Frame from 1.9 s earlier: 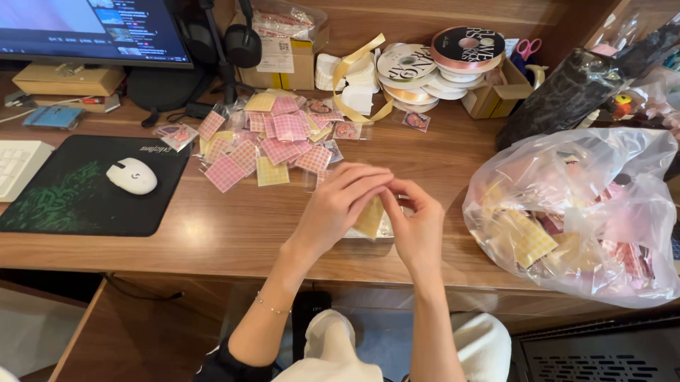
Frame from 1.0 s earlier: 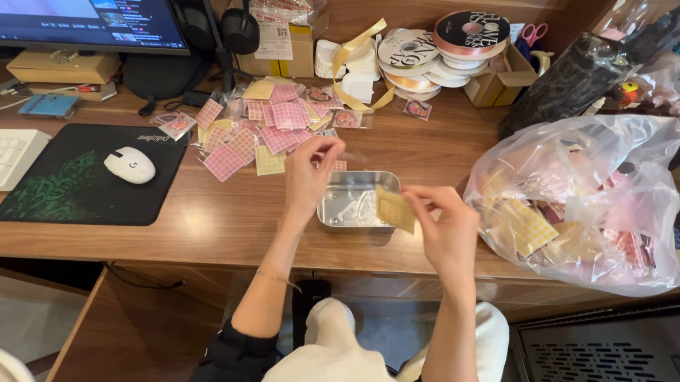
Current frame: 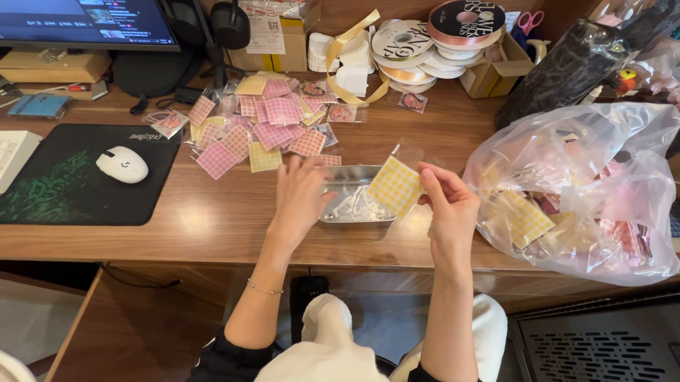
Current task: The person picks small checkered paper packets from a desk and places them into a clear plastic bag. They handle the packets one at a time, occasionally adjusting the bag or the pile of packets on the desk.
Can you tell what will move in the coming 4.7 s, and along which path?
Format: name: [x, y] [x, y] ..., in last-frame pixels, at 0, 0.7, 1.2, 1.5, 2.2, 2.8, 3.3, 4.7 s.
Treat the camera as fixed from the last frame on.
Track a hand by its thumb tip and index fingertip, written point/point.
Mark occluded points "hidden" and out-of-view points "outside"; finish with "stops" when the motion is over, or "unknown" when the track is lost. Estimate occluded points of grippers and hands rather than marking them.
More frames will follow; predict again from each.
yellow checkered packet: [396, 186] [384, 181] [390, 181] [385, 181] [361, 200] [361, 192] [360, 191] [368, 186]
left hand: [333, 197]/[332, 185] [329, 173]/[324, 175] [324, 175]/[307, 161] [332, 162]/[313, 149] [365, 175]/[365, 164] [351, 166]/[358, 157] [358, 171]/[360, 163] [353, 173]/[357, 157]
right hand: [423, 172]/[424, 164] [414, 165]/[413, 157] [418, 165]/[416, 157] [412, 164]/[410, 156] [386, 178]/[385, 164] [386, 172]/[381, 164] [387, 178]/[378, 169] [386, 172]/[395, 156]

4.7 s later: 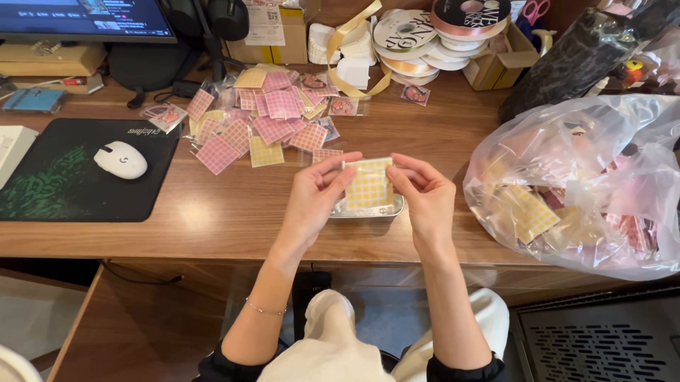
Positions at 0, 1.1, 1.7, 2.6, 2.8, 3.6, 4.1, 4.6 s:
yellow checkered packet: [369, 185] [515, 204] stops
yellow checkered packet: [343, 106] [343, 106] [343, 106] [350, 172] [353, 195] [376, 219] [396, 213] [424, 214]
left hand: [354, 170]/[357, 154] [373, 160]/[380, 156] [329, 152]/[334, 144] [359, 170]/[349, 130] [365, 186]/[361, 170] [377, 192]/[383, 191] [374, 170]/[376, 169] [320, 186]/[322, 186]
right hand: [387, 169]/[396, 152] [522, 200]/[529, 199] [511, 76]/[540, 88] [352, 147]/[350, 139] [382, 157]/[404, 128] [386, 197]/[378, 189] [398, 186]/[394, 186] [449, 182]/[446, 177]

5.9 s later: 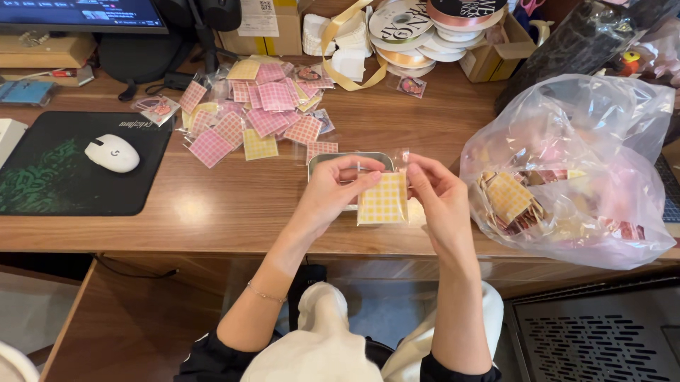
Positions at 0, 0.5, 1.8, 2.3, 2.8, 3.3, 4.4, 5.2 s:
yellow checkered packet: [382, 197] [378, 199] [369, 185] [363, 184] [371, 186] [479, 183] [495, 154] [495, 154]
pink checkered packet: [411, 86] [411, 86] [411, 86] [411, 86] [411, 86] [411, 86] [409, 86] [359, 189]
left hand: [382, 177]/[382, 164] [378, 175]/[378, 161] [369, 168]/[360, 145] [365, 168]/[358, 144] [369, 174]/[366, 148] [358, 160]/[372, 152] [311, 139]/[323, 134] [359, 170]/[345, 150]
right hand: [411, 168]/[405, 157] [403, 177]/[406, 159] [398, 170]/[393, 166] [404, 172]/[388, 175] [384, 180]/[396, 154] [499, 189]/[510, 175] [397, 105]/[408, 85] [389, 154]/[373, 149]

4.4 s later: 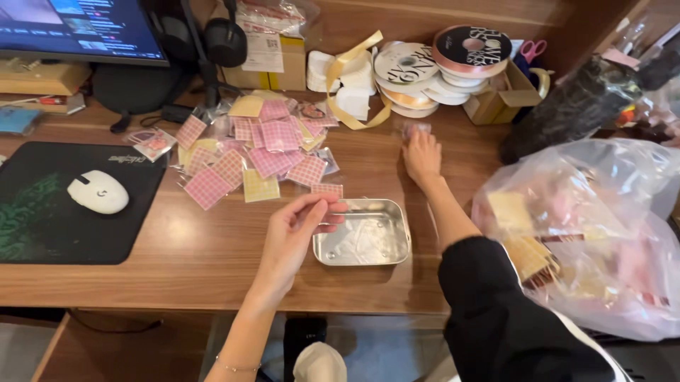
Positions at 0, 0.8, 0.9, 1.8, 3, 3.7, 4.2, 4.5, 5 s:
pink checkered packet: [415, 131] [383, 272] [380, 276] [400, 316] [447, 293] [405, 293] [405, 291] [402, 283] [399, 269]
left hand: [325, 202]/[336, 195] [384, 252]/[368, 226] [376, 254]/[360, 234] [379, 276]/[379, 276] [332, 224]/[317, 215] [417, 266]/[414, 237] [400, 262]/[403, 238] [390, 245]/[395, 226] [368, 231]/[380, 215]
right hand: [403, 148]/[415, 129] [418, 234]/[399, 225] [413, 239]/[405, 229] [395, 282]/[384, 279] [459, 253]/[455, 242] [422, 245]/[419, 235] [420, 253]/[420, 231] [418, 245]/[420, 227] [418, 238]/[420, 232]

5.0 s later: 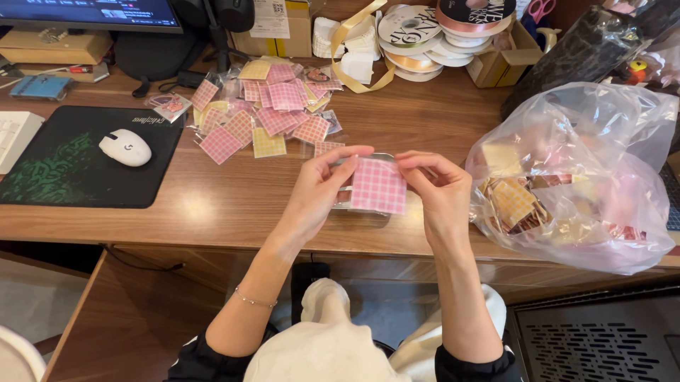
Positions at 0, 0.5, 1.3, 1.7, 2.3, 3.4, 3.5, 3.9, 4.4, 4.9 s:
pink checkered packet: [378, 186] [353, 184] [365, 180] [386, 194] [417, 195] [512, 167] stops
red-orange checkered packet: [328, 150] [328, 150] [328, 150] [328, 150] [328, 150] [328, 150] [328, 150] [340, 138] [369, 188] [391, 196]
left hand: [355, 159]/[367, 148] [335, 141]/[355, 146] [371, 164]/[363, 135] [383, 182]/[377, 148] [419, 204]/[406, 162] [307, 157]/[295, 153] [306, 157]/[300, 159] [332, 117]/[327, 96] [385, 169]/[387, 162] [378, 167]/[381, 170]
right hand: [401, 167]/[402, 162] [385, 176]/[382, 167] [368, 179]/[389, 144] [387, 190]/[398, 163] [417, 192]/[422, 176] [533, 162]/[547, 156] [539, 157]/[554, 168] [420, 157]/[417, 140] [387, 162]/[382, 152] [389, 179]/[382, 172]

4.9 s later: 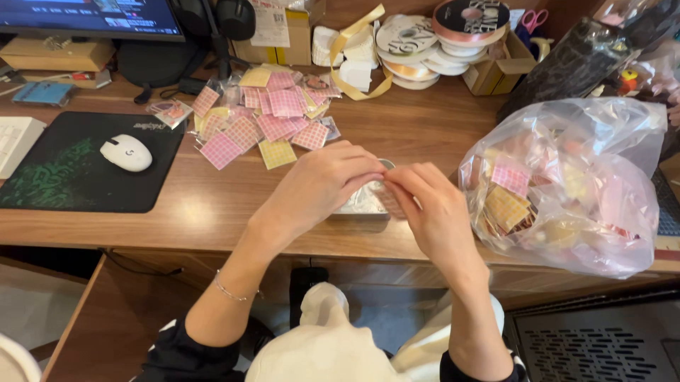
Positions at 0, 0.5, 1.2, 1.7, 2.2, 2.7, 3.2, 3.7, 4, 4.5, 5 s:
red-orange checkered packet: [391, 201] [438, 204] [426, 197] [417, 197] [415, 198] [402, 197] [388, 197] [390, 195] [385, 192] stops
left hand: [378, 173]/[381, 175] [347, 164]/[347, 163] [338, 197]/[335, 170] [323, 187]/[324, 183] [328, 192]/[329, 185] [357, 159]/[356, 146] [384, 171]/[388, 160] [376, 171]/[390, 158] [365, 170]/[380, 154] [385, 176]/[382, 155] [390, 183]/[384, 151]
right hand: [389, 184]/[383, 178] [459, 179]/[452, 174] [448, 168]/[447, 160] [437, 165]/[434, 157] [433, 166]/[430, 158] [424, 170]/[421, 160] [407, 168]/[405, 158] [411, 173]/[406, 160] [412, 175]/[402, 170] [410, 180]/[392, 173] [390, 189]/[410, 155]

